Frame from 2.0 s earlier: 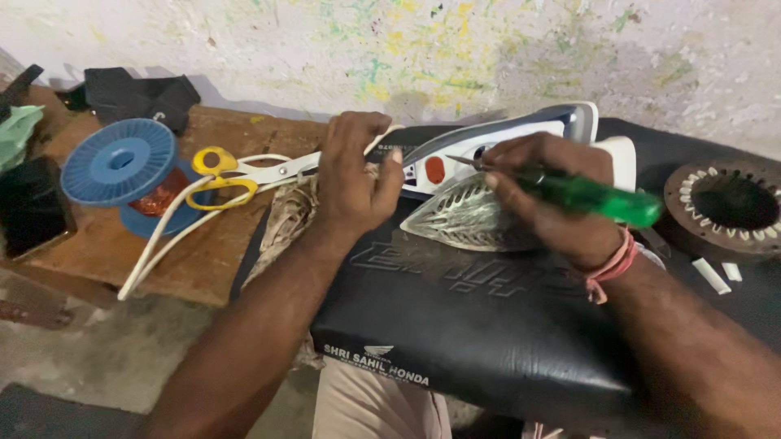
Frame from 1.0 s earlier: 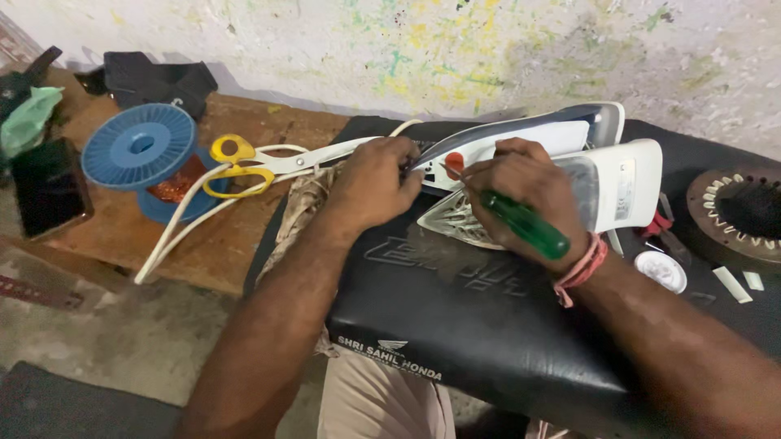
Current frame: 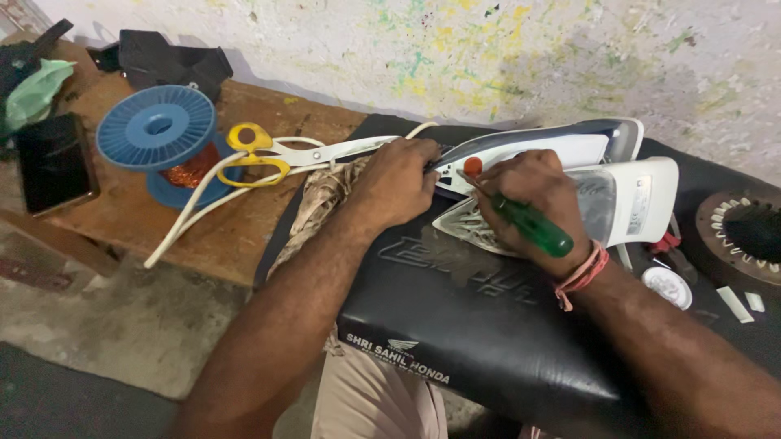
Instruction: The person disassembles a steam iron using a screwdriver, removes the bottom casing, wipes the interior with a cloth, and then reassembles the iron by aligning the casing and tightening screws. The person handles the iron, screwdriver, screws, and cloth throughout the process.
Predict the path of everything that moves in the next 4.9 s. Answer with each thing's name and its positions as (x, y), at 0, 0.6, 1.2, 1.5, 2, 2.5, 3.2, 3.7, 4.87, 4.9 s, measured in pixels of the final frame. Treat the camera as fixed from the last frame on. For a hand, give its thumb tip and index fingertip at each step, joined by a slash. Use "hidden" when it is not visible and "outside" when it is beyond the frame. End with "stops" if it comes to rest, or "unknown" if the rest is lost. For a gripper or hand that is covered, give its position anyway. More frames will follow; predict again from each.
green-handled screwdriver: (514, 212) (515, 220) (514, 221) (513, 226) (545, 229) (610, 217) (502, 243) (506, 243) (670, 165) (665, 167)
left hand: (433, 176)/(433, 164) (433, 176)/(433, 162) (434, 177)/(433, 163) (434, 177)/(435, 162) (436, 178)/(438, 159) (434, 146)/(434, 140) (434, 184)/(433, 166) (430, 181)/(432, 164) (393, 119)/(393, 109) (390, 117)/(389, 106)
right hand: (477, 195)/(485, 191) (477, 197)/(482, 194) (479, 200)/(487, 201) (481, 199)/(490, 201) (490, 186)/(503, 191) (527, 180)/(544, 185) (482, 222)/(476, 209) (478, 220)/(475, 206) (587, 151)/(603, 152) (582, 155)/(599, 156)

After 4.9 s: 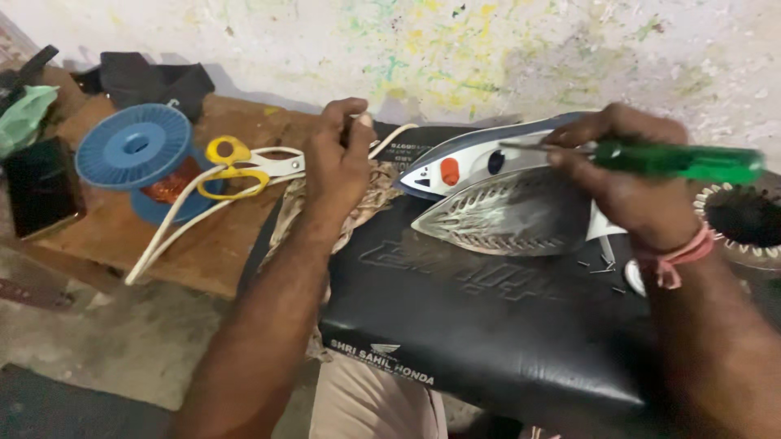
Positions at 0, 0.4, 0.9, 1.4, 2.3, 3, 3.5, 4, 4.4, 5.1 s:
green-handled screwdriver: (632, 156) (557, 193) (541, 190) (510, 181) (563, 199) (622, 195) (560, 319) (642, 351) outside outside
stained beige cloth: (297, 232) (297, 232) (297, 232) (297, 232) (297, 232) (297, 232) (297, 232) (330, 271) (546, 401) (600, 420)
left hand: (367, 120)/(366, 110) (403, 139)/(400, 135) (412, 177)/(425, 152) (409, 178)/(425, 152) (447, 187)/(441, 174) (398, 158)/(402, 148) (396, 149)/(379, 143) (342, 205)/(341, 198) (532, 284)/(534, 283) (595, 234)/(596, 240)
right hand: (553, 148)/(569, 148) (509, 188)/(520, 177) (500, 186)/(507, 174) (484, 181)/(485, 172) (488, 197)/(497, 191) (527, 190)/(524, 194) (535, 345)/(539, 287) (616, 358)/(637, 339) (621, 399)/(603, 339) (765, 346)/(744, 344)

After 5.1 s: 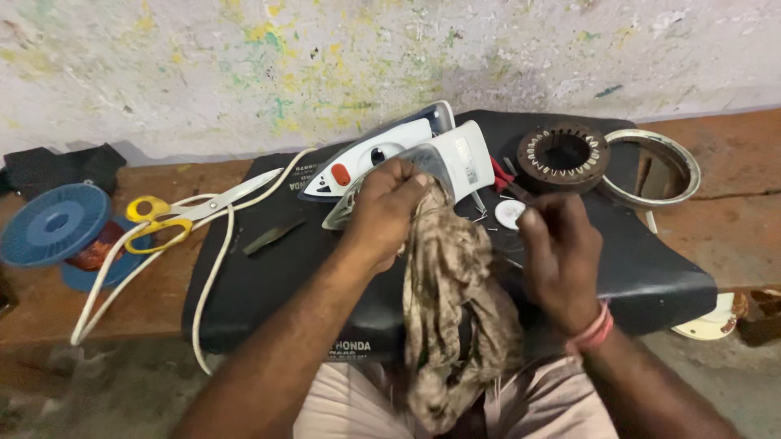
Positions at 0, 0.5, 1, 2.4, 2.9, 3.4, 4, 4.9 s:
stained beige cloth: (454, 299) (451, 283) (459, 269) (493, 276) (485, 277) (486, 280) (489, 275) (493, 269)
left hand: (425, 178)/(429, 182) (409, 172)/(411, 171) (410, 139)/(408, 137) (441, 137)/(432, 134) (428, 130)/(428, 124) (432, 130)/(432, 131) (433, 134)/(430, 135) (431, 129)/(426, 135)
right hand: (524, 210)/(524, 217) (481, 269)/(482, 279) (469, 312)/(454, 289) (491, 140)/(495, 135) (454, 184)/(448, 174) (445, 154)/(440, 149) (473, 163)/(472, 157) (487, 159)/(487, 151)

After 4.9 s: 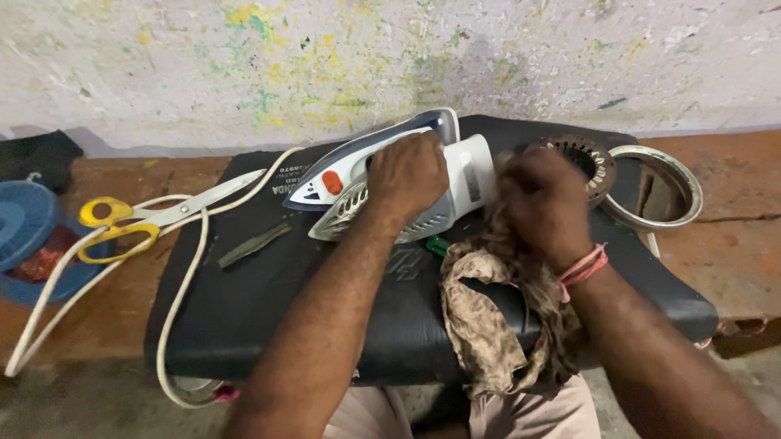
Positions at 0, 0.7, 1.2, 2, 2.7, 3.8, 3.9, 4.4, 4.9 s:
stained beige cloth: (503, 305) (497, 307) (501, 291) (500, 296) (500, 302) (488, 319) (483, 321) (483, 313) (490, 318)
left hand: (439, 147)/(431, 151) (439, 149)/(431, 154) (439, 148)/(432, 150) (441, 148)/(433, 151) (435, 168)/(430, 116) (437, 167)/(436, 148) (436, 166)/(433, 152) stops
right hand: (499, 184)/(499, 175) (485, 186)/(484, 185) (472, 136)/(474, 127) (489, 150)/(483, 132) (472, 161)/(466, 148) (466, 193)/(463, 177) (461, 202)/(460, 196) (450, 161)/(444, 152) (467, 199)/(458, 191)

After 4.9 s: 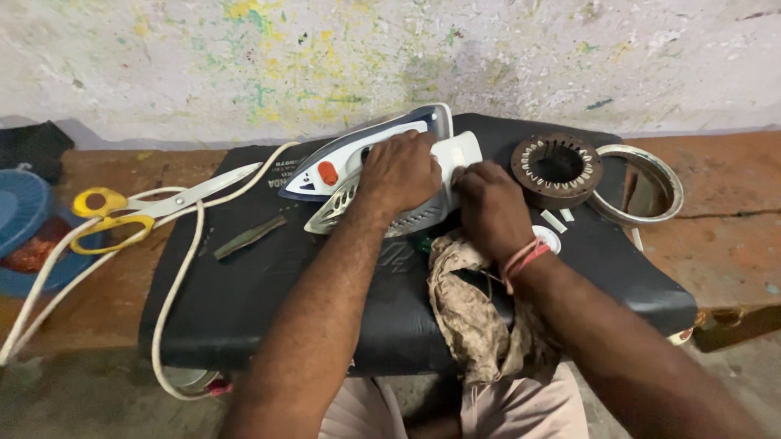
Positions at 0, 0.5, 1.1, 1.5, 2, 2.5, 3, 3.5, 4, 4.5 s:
stained beige cloth: (483, 307) (481, 308) (497, 303) (444, 237) (57, 193) (153, 219) stops
white and blue steam iron: (386, 172) (389, 171) (392, 174) (397, 176) (397, 176) (397, 176) (401, 164) (395, 168) stops
left hand: (431, 158)/(430, 148) (434, 156)/(432, 146) (442, 155)/(440, 132) (472, 292)/(456, 248) (76, 174)/(77, 153) (342, 187)/(329, 151) (399, 180)/(387, 150) stops
right hand: (463, 191)/(454, 183) (464, 181)/(462, 163) (497, 192)/(491, 184) (476, 203)/(474, 166) (436, 293)/(431, 281) (493, 133)/(498, 111) (473, 189)/(465, 121) (461, 156)/(464, 144) (464, 167)/(465, 159) (467, 177)/(460, 151)

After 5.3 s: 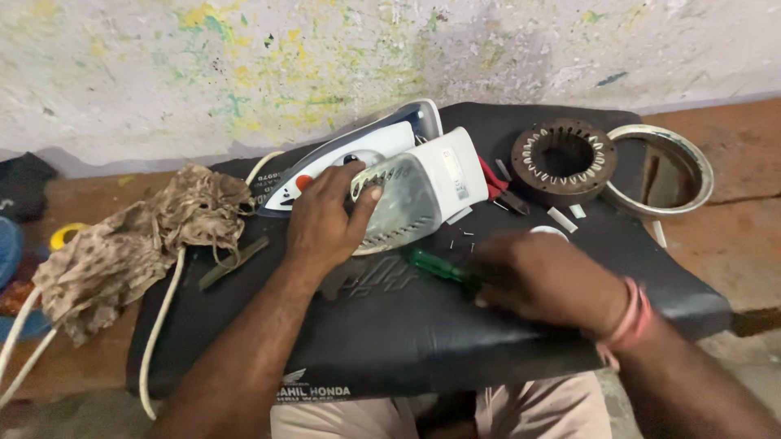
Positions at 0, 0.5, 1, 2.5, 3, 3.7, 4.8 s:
green-handled screwdriver: (461, 276) (471, 256) (508, 85) (502, 127) (520, 123) (506, 130) (517, 149)
left hand: (377, 189)/(363, 167) (375, 190)/(359, 167) (384, 180)/(372, 162) (420, 193)/(398, 145) stops
right hand: (488, 303)/(485, 271) (508, 285)/(496, 253) (462, 112)/(458, 105) (449, 160)/(446, 157) (459, 147)/(456, 142) (446, 157)/(446, 152) (460, 169)/(458, 160)

